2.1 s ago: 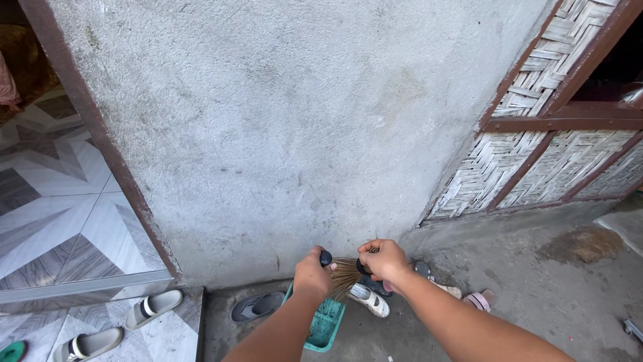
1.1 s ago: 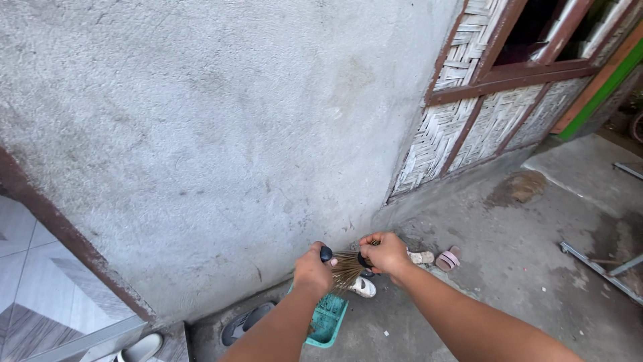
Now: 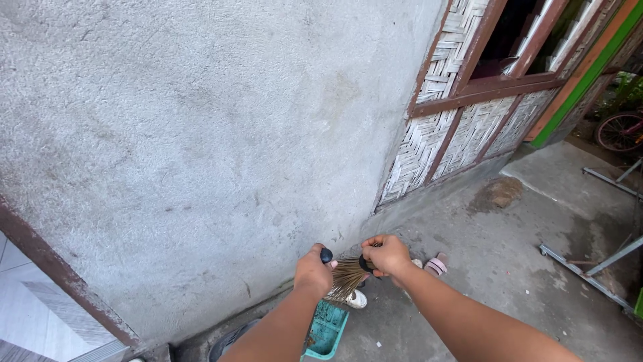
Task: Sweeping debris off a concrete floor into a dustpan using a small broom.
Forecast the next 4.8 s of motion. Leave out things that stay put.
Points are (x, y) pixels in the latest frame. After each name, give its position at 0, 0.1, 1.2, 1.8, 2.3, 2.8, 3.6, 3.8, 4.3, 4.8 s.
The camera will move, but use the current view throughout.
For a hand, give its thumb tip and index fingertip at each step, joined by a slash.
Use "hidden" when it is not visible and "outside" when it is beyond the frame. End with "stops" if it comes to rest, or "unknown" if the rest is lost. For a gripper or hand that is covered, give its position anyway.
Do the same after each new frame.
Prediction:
small stick broom with black band: (356, 269) (355, 269) (360, 262) (359, 260) (364, 256) (387, 274) (420, 306) (409, 317) (388, 335) (387, 327)
teal long-handled dustpan: (323, 326) (322, 324) (329, 316) (328, 315) (330, 310) (344, 318) (359, 343) (353, 342) (344, 357) (348, 360)
left hand: (333, 262)/(323, 250) (333, 263)/(324, 249) (338, 255)/(331, 243) (338, 255)/(329, 244) (342, 252)/(333, 239) (359, 267)/(353, 254) (374, 314)/(369, 301) (368, 323)/(363, 309) (359, 346)/(356, 331) (361, 348)/(355, 332)
right hand: (366, 254)/(363, 248) (366, 253)/(363, 247) (370, 245)/(368, 241) (370, 243)/(367, 238) (376, 240)/(374, 237) (401, 257)/(399, 252) (441, 303)/(439, 299) (428, 316)/(426, 312) (402, 343)/(398, 342) (402, 340)/(404, 341)

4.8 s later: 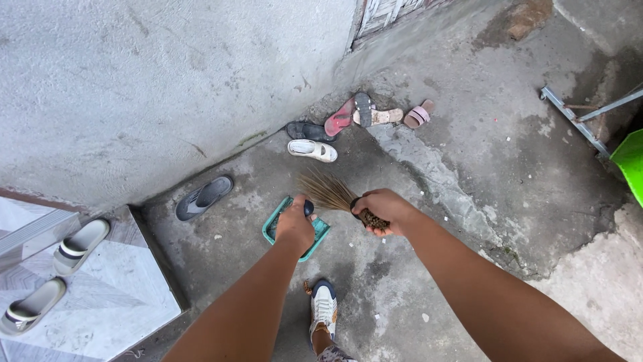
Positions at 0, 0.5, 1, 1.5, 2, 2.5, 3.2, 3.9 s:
small stick broom with black band: (340, 197) (383, 165) (372, 200) (341, 205) (327, 167) (297, 213) (321, 238) (391, 275)
teal long-handled dustpan: (295, 228) (293, 223) (296, 215) (297, 215) (262, 209) (241, 220) (241, 239) (283, 264)
white two-strap sandal: (312, 150) (312, 150) (312, 150) (312, 150) (302, 151) (305, 161) stops
left hand: (311, 216)/(306, 200) (312, 214)/(308, 200) (318, 211)/(317, 196) (281, 220)/(281, 204) (261, 225)/(255, 204) (246, 229)/(239, 214) (247, 243)/(247, 228) (283, 264)/(286, 249)
right hand: (354, 210)/(357, 211) (401, 186)/(401, 188) (405, 215)/(403, 214) (350, 234)/(349, 225) (362, 187)/(355, 174) (323, 242)/(320, 226) (355, 276)/(362, 257) (415, 327)/(415, 304)

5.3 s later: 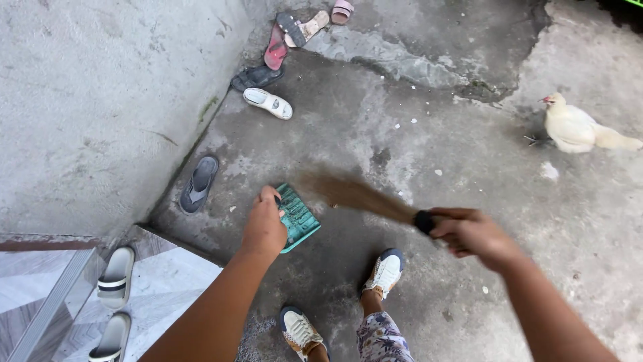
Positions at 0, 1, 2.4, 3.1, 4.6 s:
small stick broom with black band: (380, 202) (428, 194) (588, 168) (549, 94) (592, 106)
teal long-handled dustpan: (290, 217) (301, 233) (454, 113) (441, 88) (490, 76)
left hand: (276, 216)/(275, 197) (301, 229)/(304, 214) (436, 98)/(441, 82) (428, 76)/(430, 64) (489, 71)/(503, 57)
right hand: (438, 232)/(427, 215) (429, 224)/(430, 225) (571, 184)/(570, 194) (563, 133)/(557, 129) (621, 138)/(609, 136)

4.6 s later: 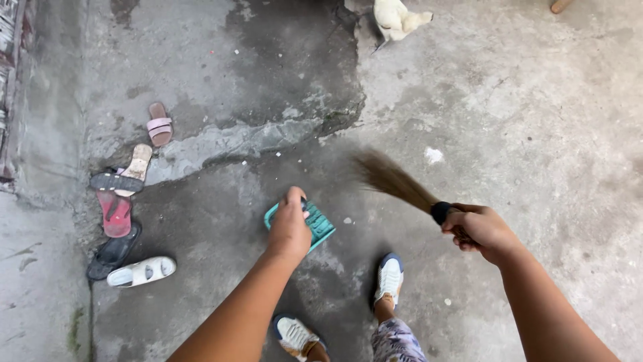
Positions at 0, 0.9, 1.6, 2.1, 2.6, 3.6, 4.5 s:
small stick broom with black band: (409, 190) (488, 161) (535, 149) (565, 183) (601, 187) (500, 169) (391, 238)
teal long-handled dustpan: (301, 223) (408, 159) (468, 147) (498, 151) (500, 158) (438, 171) (356, 263)
left hand: (299, 217)/(302, 198) (414, 147)/(416, 136) (468, 132)/(474, 119) (494, 147)/(500, 138) (484, 160)/(491, 149) (421, 169)/(423, 150) (346, 281)/(329, 259)
right hand: (447, 225)/(439, 212) (548, 183)/(531, 171) (592, 187)/(581, 177) (590, 213)/(578, 212) (598, 209)/(591, 215) (561, 191)/(544, 176) (438, 247)/(422, 230)

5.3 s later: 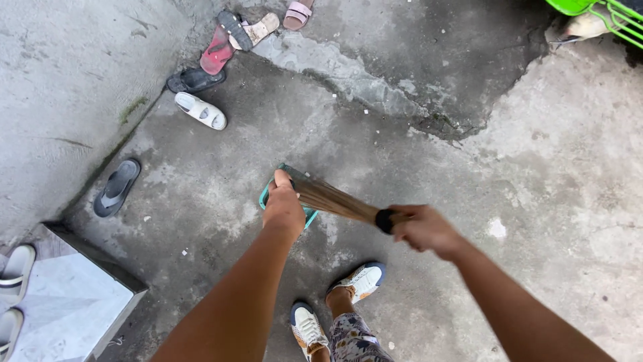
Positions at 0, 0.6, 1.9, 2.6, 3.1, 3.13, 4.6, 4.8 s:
small stick broom with black band: (350, 207) (345, 185) (363, 53) (325, 36) (306, 11) (306, 9) (290, 68) (321, 26)
teal long-handled dustpan: (289, 198) (282, 182) (264, 81) (261, 87) (252, 88) (251, 88) (250, 89) (263, 72)
left hand: (291, 197)/(287, 180) (303, 187)/(298, 162) (269, 91)/(268, 62) (257, 96)/(256, 71) (230, 80)/(219, 64) (231, 81)/(219, 64) (246, 89)/(234, 73) (250, 53)/(239, 40)
right hand: (397, 239)/(389, 210) (384, 221)/(377, 191) (406, 85)/(405, 69) (353, 76)/(357, 52) (347, 28)/(339, 15) (340, 34)/(334, 20) (332, 78)/(323, 68) (377, 36)/(369, 44)

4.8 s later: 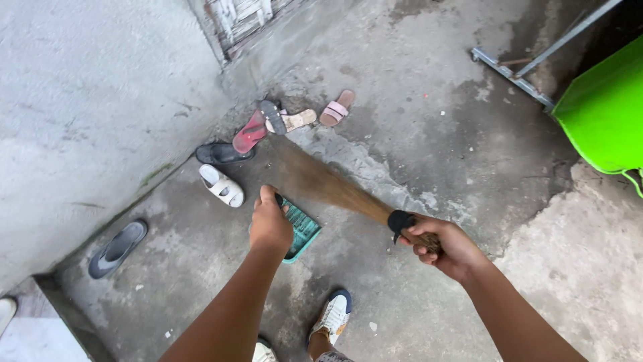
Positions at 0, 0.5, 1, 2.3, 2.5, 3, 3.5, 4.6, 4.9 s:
small stick broom with black band: (358, 199) (428, 142) (418, 67) (494, 95) (516, 80) (536, 35) (492, 46) (457, 56) (528, 57)
teal long-handled dustpan: (291, 229) (359, 156) (386, 92) (448, 51) (450, 48) (434, 46) (428, 30) (434, 38) (434, 40)
left hand: (282, 208)/(274, 194) (339, 142)/(330, 125) (374, 77)/(364, 66) (456, 52)/(463, 34) (463, 50)/(470, 26) (459, 49)/(463, 25) (441, 19)/(446, 1) (427, 20)/(432, 0) (430, 21)/outside
right hand: (414, 234)/(403, 225) (445, 203)/(444, 199) (428, 107)/(432, 111) (503, 127)/(503, 125) (558, 109)/(546, 106) (547, 61)/(549, 64) (540, 59)/(531, 62) (480, 84)/(473, 82) (568, 77)/(559, 82)

